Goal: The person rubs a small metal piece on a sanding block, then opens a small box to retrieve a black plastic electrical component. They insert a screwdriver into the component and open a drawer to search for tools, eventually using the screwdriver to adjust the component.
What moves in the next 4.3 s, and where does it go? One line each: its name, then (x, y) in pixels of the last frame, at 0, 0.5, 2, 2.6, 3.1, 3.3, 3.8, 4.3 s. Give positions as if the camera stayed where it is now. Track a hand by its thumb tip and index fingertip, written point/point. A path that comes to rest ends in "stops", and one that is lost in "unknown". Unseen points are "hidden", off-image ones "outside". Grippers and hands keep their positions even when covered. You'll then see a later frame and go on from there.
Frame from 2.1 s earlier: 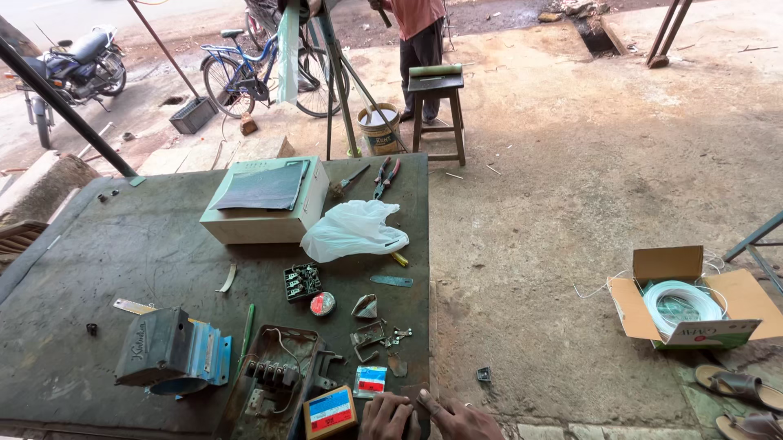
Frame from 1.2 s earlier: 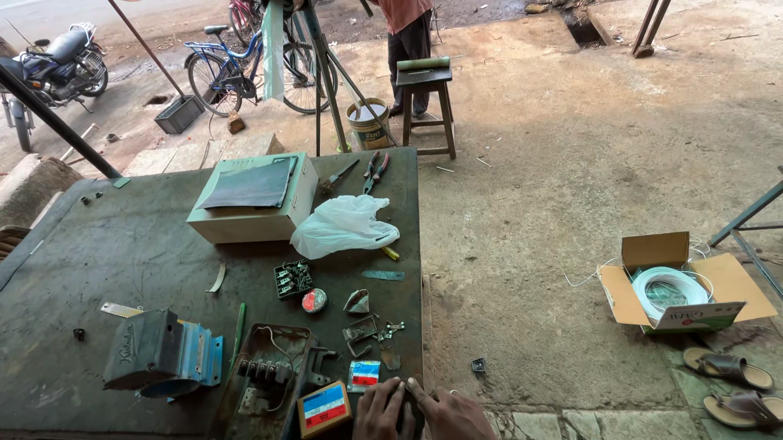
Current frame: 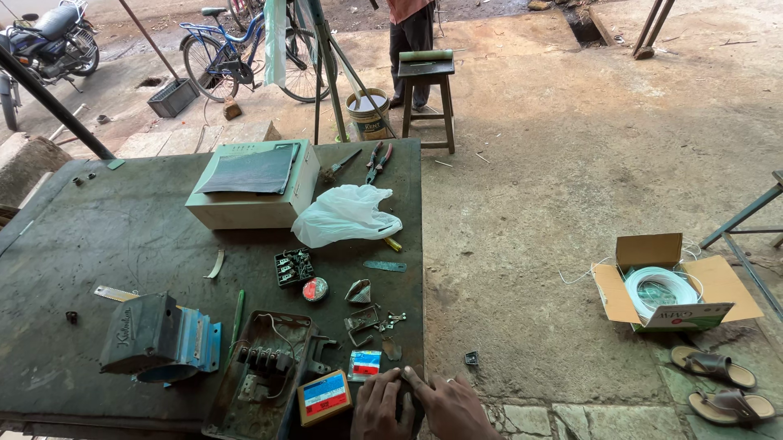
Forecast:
dark sanding block: (407, 401) (409, 399) (418, 399) (419, 394) stops
right hand: (432, 400)/(413, 373) (435, 398)/(414, 371) (437, 396)/(421, 369) stops

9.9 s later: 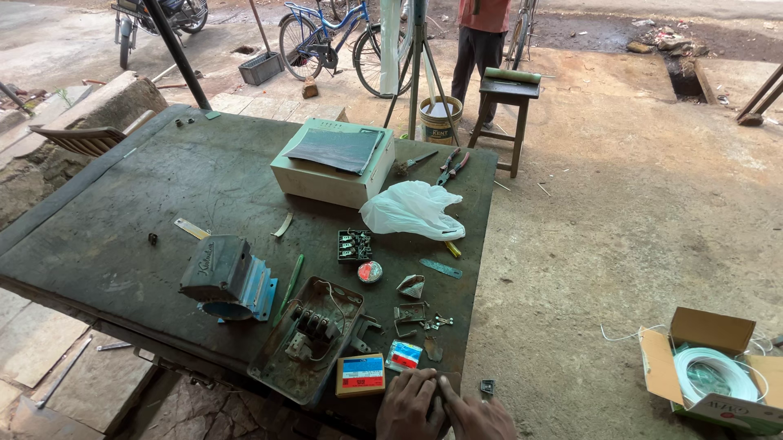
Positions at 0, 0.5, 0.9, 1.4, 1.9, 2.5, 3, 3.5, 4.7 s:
dark sanding block: (438, 401) (421, 410) (415, 405) (408, 396) (412, 403) (422, 415) (422, 416) (424, 411) (427, 410)
left hand: (436, 395)/(432, 380) (421, 395)/(418, 378) (412, 391)/(412, 377) (402, 387)/(401, 363) (406, 393)/(408, 359) (416, 404)/(421, 386) (414, 405)/(424, 385) (417, 400)/(423, 379) (427, 403)/(423, 382)
right hand: (451, 410)/(447, 379) (439, 426)/(433, 388) (434, 416)/(424, 379) (423, 405)/(419, 371) (422, 417)/(420, 372) (435, 421)/(428, 379) (433, 421)/(429, 380) (435, 418)/(430, 377) (440, 414)/(432, 377)

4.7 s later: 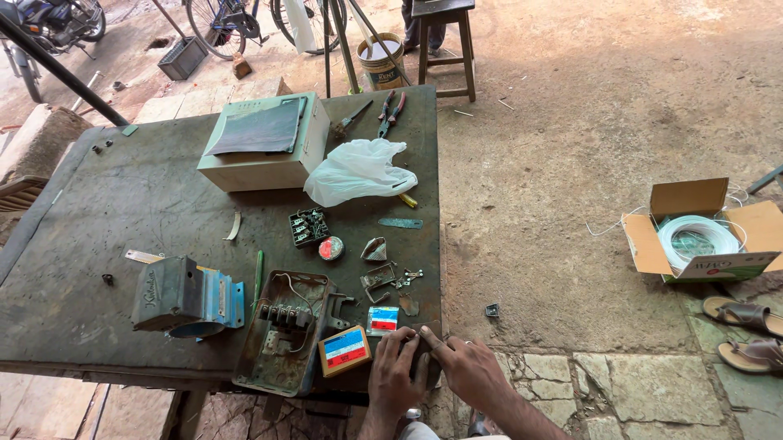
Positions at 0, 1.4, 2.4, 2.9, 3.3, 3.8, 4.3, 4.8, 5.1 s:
dark sanding block: (427, 359) (424, 360) (435, 361) (454, 354) (472, 355) (491, 356) (497, 345) (505, 343) (496, 349)
left hand: (424, 354)/(416, 336) (416, 351)/(413, 336) (427, 353)/(422, 338) (442, 363)/(440, 335) (461, 365)/(458, 338) (474, 364)/(471, 345) (488, 366)/(477, 339) stops
right hand: (442, 359)/(426, 328) (450, 364)/(428, 338) (455, 358)/(436, 327) (465, 347)/(455, 318) (480, 356)/(474, 321) (492, 351)/(492, 321) (521, 358)/(500, 317) (524, 353)/(516, 315) (513, 357)/(497, 322)

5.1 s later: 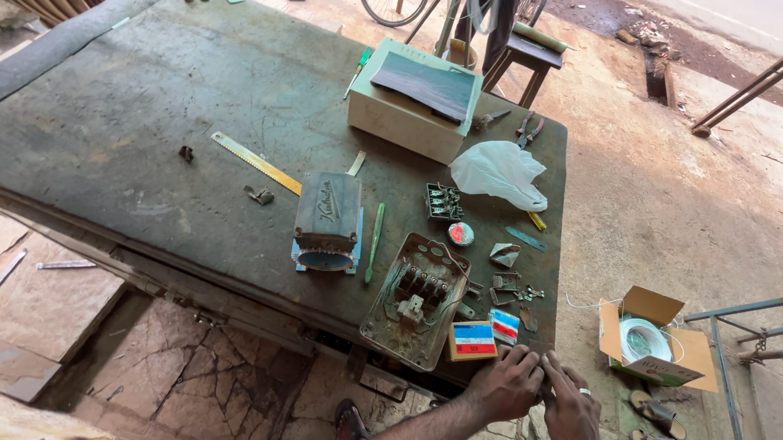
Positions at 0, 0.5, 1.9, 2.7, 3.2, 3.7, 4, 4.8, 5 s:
dark sanding block: (544, 380) (533, 380) (490, 359) stops
left hand: (540, 390)/(535, 367) (528, 386)/(527, 363) (484, 365)/(485, 350) (493, 366)/(492, 353) stops
right hand: (548, 391)/(546, 355) (540, 393)/(534, 355) (495, 370)/(490, 338) (508, 374)/(498, 344) stops

